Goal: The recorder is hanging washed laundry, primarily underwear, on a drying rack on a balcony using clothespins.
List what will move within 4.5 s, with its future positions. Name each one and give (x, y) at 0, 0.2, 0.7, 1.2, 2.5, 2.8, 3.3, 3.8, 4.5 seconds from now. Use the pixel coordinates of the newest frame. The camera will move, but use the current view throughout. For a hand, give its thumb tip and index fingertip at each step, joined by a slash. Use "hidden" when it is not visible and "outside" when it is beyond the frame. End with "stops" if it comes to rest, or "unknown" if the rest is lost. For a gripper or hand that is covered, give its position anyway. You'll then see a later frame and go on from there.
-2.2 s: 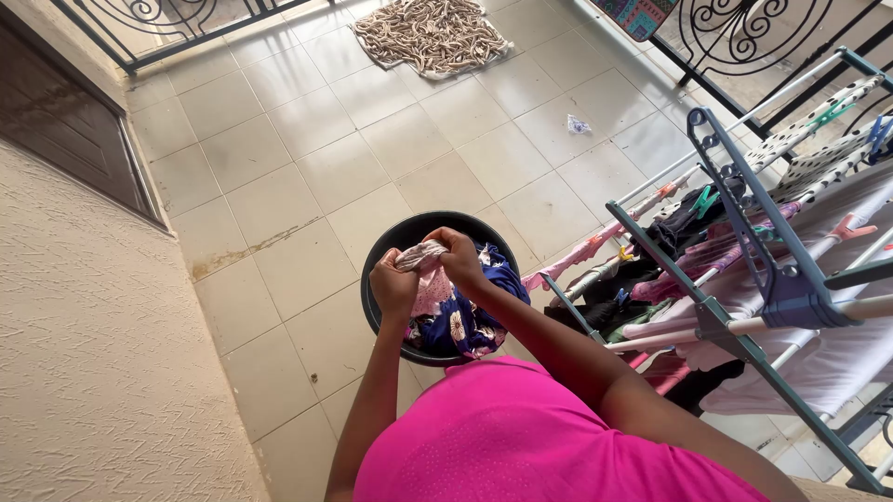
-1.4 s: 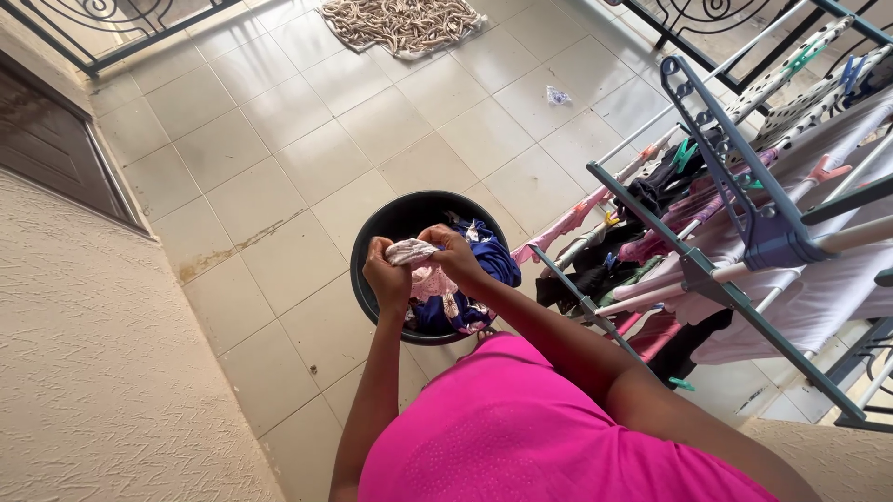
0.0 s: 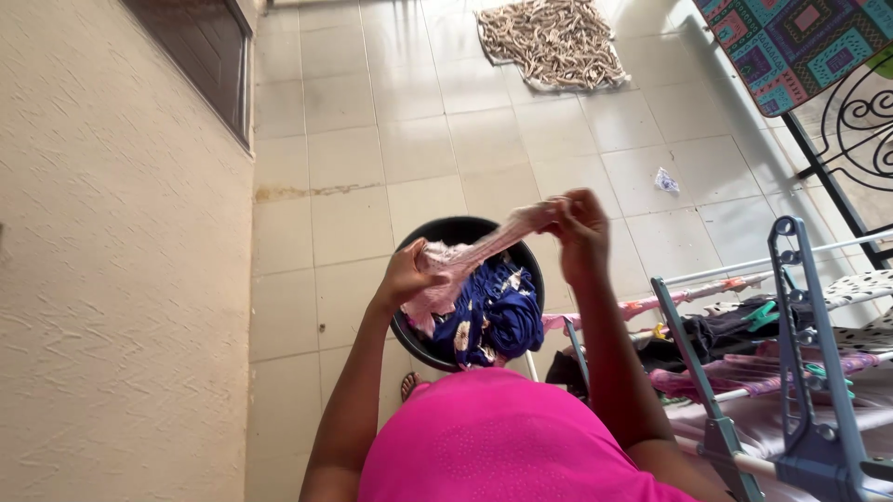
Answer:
light pink dotted underwear: (460, 265) (469, 276) (491, 289) (414, 342) (422, 336) (419, 337) (421, 337) (422, 334) (426, 325)
left hand: (448, 278)/(429, 259) (405, 279)/(398, 275) (443, 268)/(439, 260) (420, 328)/(436, 301) (419, 319)/(411, 311) (408, 314)/(412, 302) (406, 316)/(400, 307) (423, 305)/(420, 301) (416, 309)/(414, 298)
right hand: (561, 200)/(562, 199) (618, 222)/(623, 220) (636, 265)/(646, 269) (440, 318)/(442, 309) (443, 307)/(443, 301) (418, 329)/(430, 309) (429, 319)/(430, 310) (433, 316)/(439, 310) (438, 320)/(440, 307)

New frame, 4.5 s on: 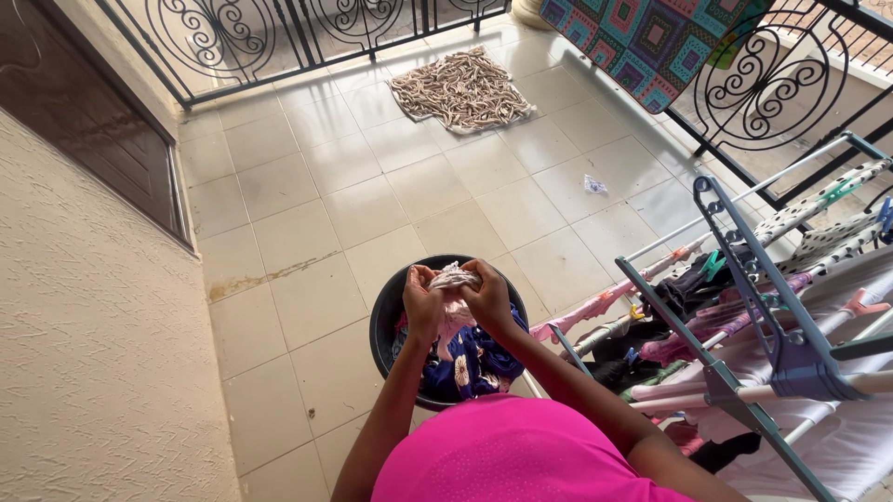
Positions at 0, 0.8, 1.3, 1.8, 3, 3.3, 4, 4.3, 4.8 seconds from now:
light pink dotted underwear: (453, 296) (474, 211) (481, 208) (490, 223) (460, 158) (461, 182) (476, 178) (463, 190) (483, 145)
left hand: (438, 287)/(433, 277) (455, 205)/(455, 196) (474, 187)/(462, 191) (483, 194)/(493, 193) (439, 169)/(448, 164) (447, 153)/(458, 153) (454, 140)/(472, 137) (430, 137)/(462, 144) (418, 162)/(416, 155)
right hand: (463, 285)/(460, 274) (480, 199)/(472, 201) (489, 169)/(483, 177) (496, 177)/(489, 173) (540, 50)/(537, 46) (513, 150)/(521, 142) (470, 194)/(466, 192) (480, 183)/(475, 182) (529, 113)/(541, 96)

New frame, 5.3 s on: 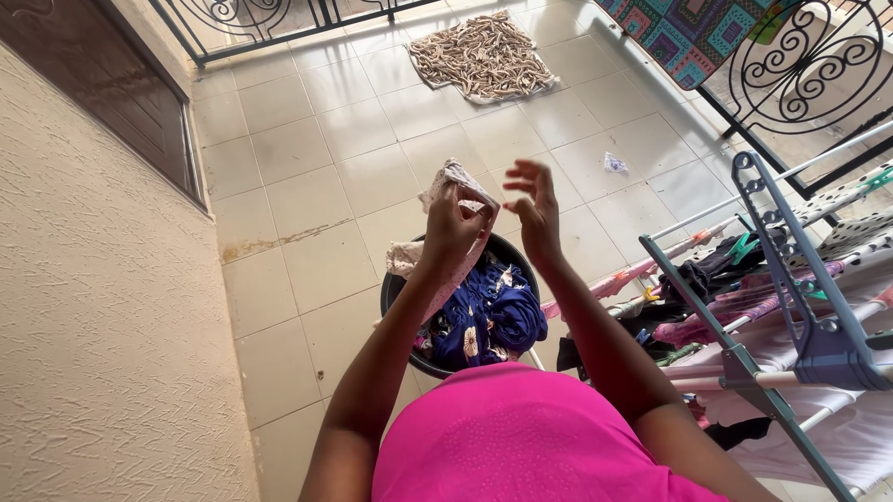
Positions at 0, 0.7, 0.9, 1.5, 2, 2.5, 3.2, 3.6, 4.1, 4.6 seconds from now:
light pink dotted underwear: (453, 230) (503, 235) (490, 243) (466, 273) (451, 272) (459, 272) (449, 256) (436, 264) (392, 282) (381, 286)
left hand: (490, 208)/(477, 193) (488, 270)/(468, 259) (489, 258)/(491, 268) (455, 281)/(443, 270) (412, 257)/(406, 250) (403, 236)/(398, 233) (404, 239)/(400, 226) (423, 233)/(409, 223) (371, 269)/(399, 298) (384, 256)/(395, 266)
right hand: (508, 214)/(501, 176) (522, 185)/(512, 182) (507, 202)/(497, 199) (468, 229)/(465, 226) (505, 234)/(506, 236) (488, 252)/(489, 237) (491, 228)/(511, 224) (445, 231)/(458, 222) (391, 274)/(387, 256) (377, 334)/(374, 316)

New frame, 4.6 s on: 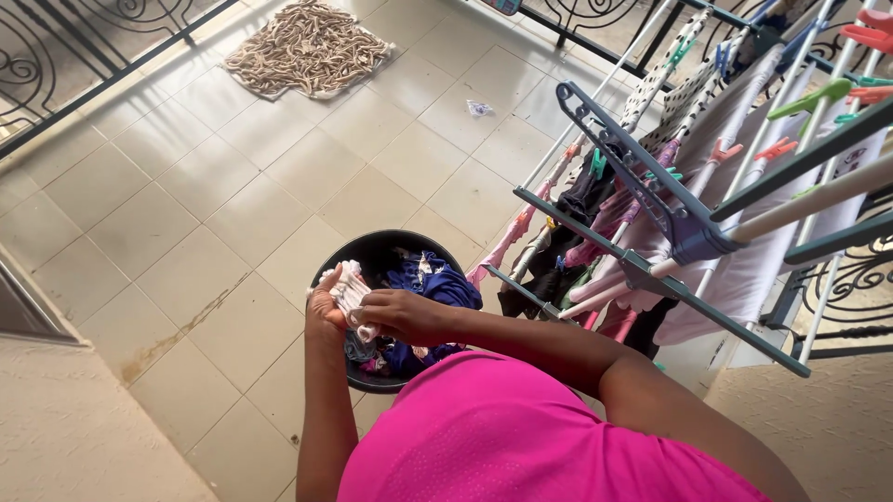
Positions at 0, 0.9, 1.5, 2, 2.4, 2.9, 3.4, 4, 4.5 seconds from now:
light pink dotted underwear: (349, 293) (348, 268) (340, 262) (368, 308) (386, 268) (371, 237) (376, 219) (403, 249) (390, 229)
left hand: (336, 264)/(351, 267) (337, 279)/(358, 277) (386, 288)/(381, 296) (351, 323)/(385, 315) (381, 300)/(395, 291) (399, 232)/(375, 230) (396, 226)/(383, 220) (384, 245)/(411, 244) (406, 219)/(404, 233)
right hand: (370, 337)/(358, 323) (371, 258)/(333, 252) (340, 266)/(337, 256) (358, 303)/(285, 353) (351, 239)/(313, 268) (357, 200)/(345, 201) (354, 181)/(350, 198) (389, 189)/(374, 188) (336, 207)/(334, 214)

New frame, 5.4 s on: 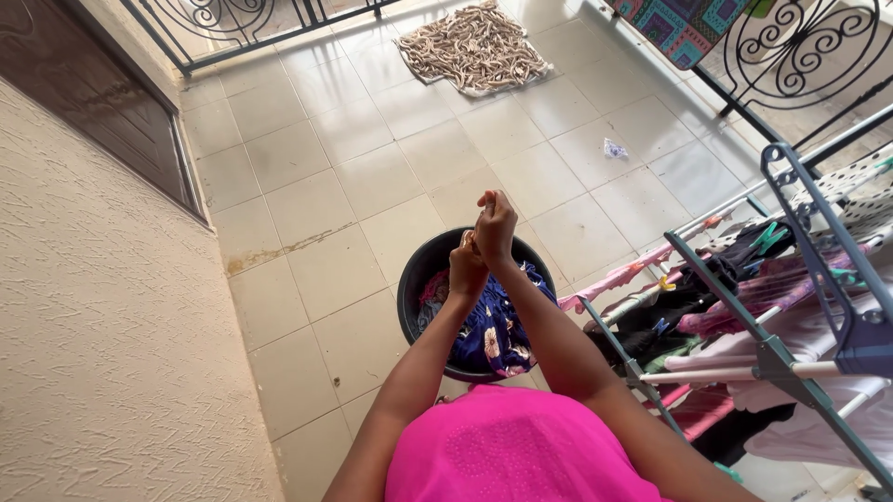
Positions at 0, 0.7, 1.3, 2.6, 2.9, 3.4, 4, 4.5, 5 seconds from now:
light pink dotted underwear: (470, 241) (464, 222) (441, 204) (467, 182) (510, 154) (572, 128) (660, 104) (782, 77) (890, 57)
left hand: (490, 243)/(481, 238) (470, 240)/(446, 227) (429, 228)/(424, 209) (430, 147)/(430, 146) (463, 118)/(469, 113) (543, 70)/(543, 63) (640, 48)/(646, 23) (735, 18)/(743, 11) outside/(867, 9)
right hand: (490, 190)/(482, 205) (486, 206)/(479, 208) (466, 193)/(463, 187) (534, 158)/(539, 156) (573, 143)/(570, 146) (613, 163)/(622, 166) (736, 169)/(748, 165) (857, 126)/(871, 124) outside

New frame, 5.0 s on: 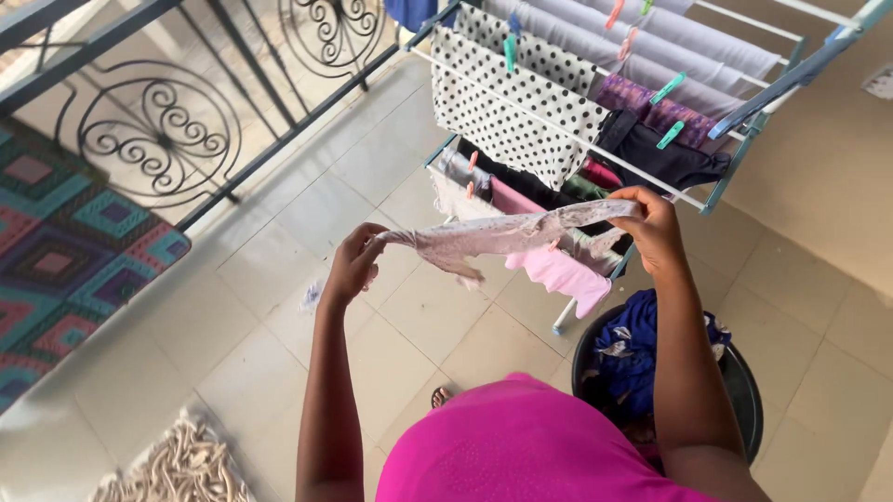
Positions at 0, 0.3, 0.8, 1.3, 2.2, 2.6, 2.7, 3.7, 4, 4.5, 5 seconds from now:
light pink dotted underwear: (481, 237) (455, 173) (428, 64) (423, 38) (415, 35) (409, 35) (400, 24) (377, 1) (384, 5) (402, 9) (402, 9)
left hand: (384, 240)/(387, 238) (353, 141)/(356, 162) (347, 27)/(348, 41) outside (386, 19)/(387, 26) (388, 19)/(388, 27) (376, 4)/(378, 11) outside (367, 1)/outside (399, 1)/outside (463, 86)/(461, 82)
right hand: (608, 218)/(611, 199) (586, 175)/(587, 162) (564, 85)/(565, 90) (504, 73)/(504, 58) (491, 109)/(493, 113) (485, 94)/(486, 100) (493, 82)/(494, 87) (456, 66)/(461, 63) (465, 72)/(466, 68) (479, 109)/(480, 102) (515, 220)/(517, 216)

